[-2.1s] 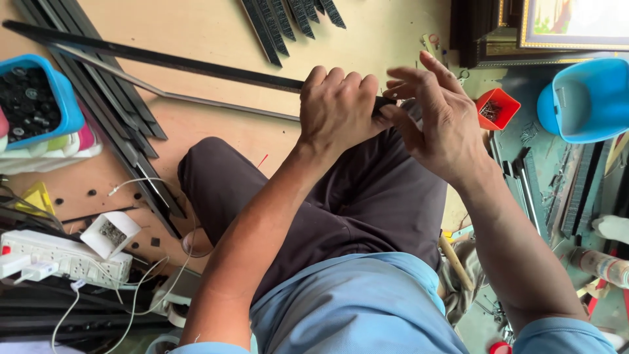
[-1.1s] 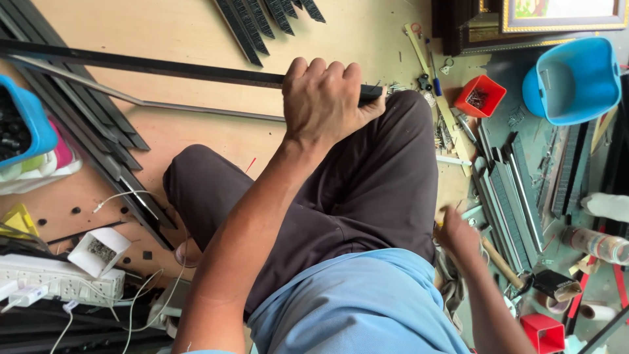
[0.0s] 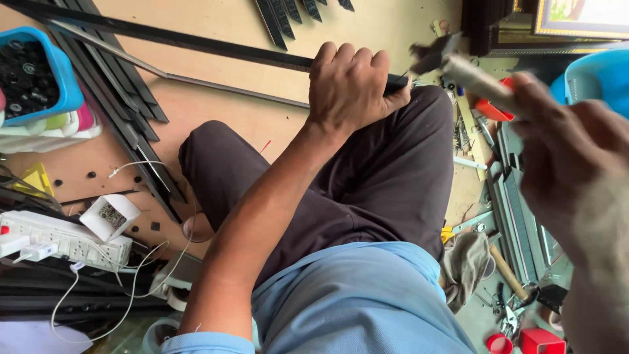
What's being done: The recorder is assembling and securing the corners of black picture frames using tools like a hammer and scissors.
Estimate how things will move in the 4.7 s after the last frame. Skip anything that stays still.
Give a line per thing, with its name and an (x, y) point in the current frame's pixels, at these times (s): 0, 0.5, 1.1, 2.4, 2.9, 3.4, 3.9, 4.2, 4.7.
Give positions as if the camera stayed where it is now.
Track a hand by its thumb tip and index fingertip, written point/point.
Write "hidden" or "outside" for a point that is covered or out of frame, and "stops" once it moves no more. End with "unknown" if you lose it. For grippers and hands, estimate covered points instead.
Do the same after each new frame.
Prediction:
black picture frame: (216, 47) (225, 47) (219, 53) (229, 46) (223, 43) (196, 28) (236, 24) (256, 23) (239, 46)
hammer with wooden handle: (480, 83) (464, 89) (459, 99) (458, 99) (465, 102) (463, 219) (456, 260) stops
left hand: (418, 81)/(367, 80) (421, 83)/(369, 76) (415, 81)/(366, 86) (423, 81)/(376, 73) (421, 79)/(377, 74) (405, 47)/(379, 54) unknown
right hand: (531, 117)/(529, 89) (508, 138)/(503, 99) (530, 153)/(516, 145) (503, 125)/(498, 91) (488, 128)/(491, 100) (460, 225)/(470, 219) (476, 140)/(497, 119) (512, 101)/(520, 69) (432, 104)/(445, 89)

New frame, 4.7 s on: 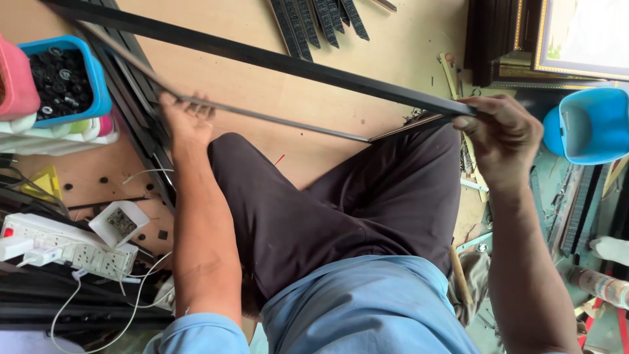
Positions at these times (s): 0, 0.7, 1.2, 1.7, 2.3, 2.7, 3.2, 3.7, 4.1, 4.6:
black picture frame: (270, 61) (260, 56) (264, 69) (280, 69) (258, 62) (257, 63) (261, 64) (255, 62) (257, 61) (260, 60)
left hand: (161, 92)/(185, 94) (403, 119)/(412, 88) (415, 125)/(427, 104) (422, 116)/(428, 97) (432, 133)/(398, 97) (430, 127)/(388, 107) (424, 121)/(388, 105) (425, 119)/(388, 106) (423, 121)/(393, 101) (421, 118)/(394, 102)
right hand: (450, 119)/(462, 106) (414, 117)/(418, 107) (436, 112)/(426, 104) (434, 109)/(428, 98) (426, 112)/(427, 90) (428, 110)/(422, 97) (437, 105)/(410, 106) (435, 104)/(413, 106) (416, 117)/(424, 99) (412, 120)/(422, 103)

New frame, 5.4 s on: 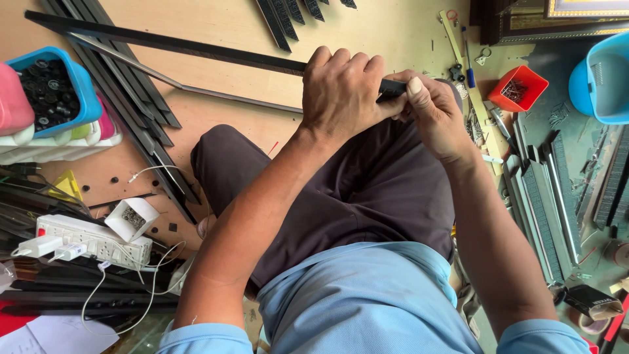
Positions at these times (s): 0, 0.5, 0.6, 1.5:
right hand: (413, 81)/(385, 85) (415, 79)/(387, 87) (415, 79)/(386, 86) (397, 96)/(406, 84)

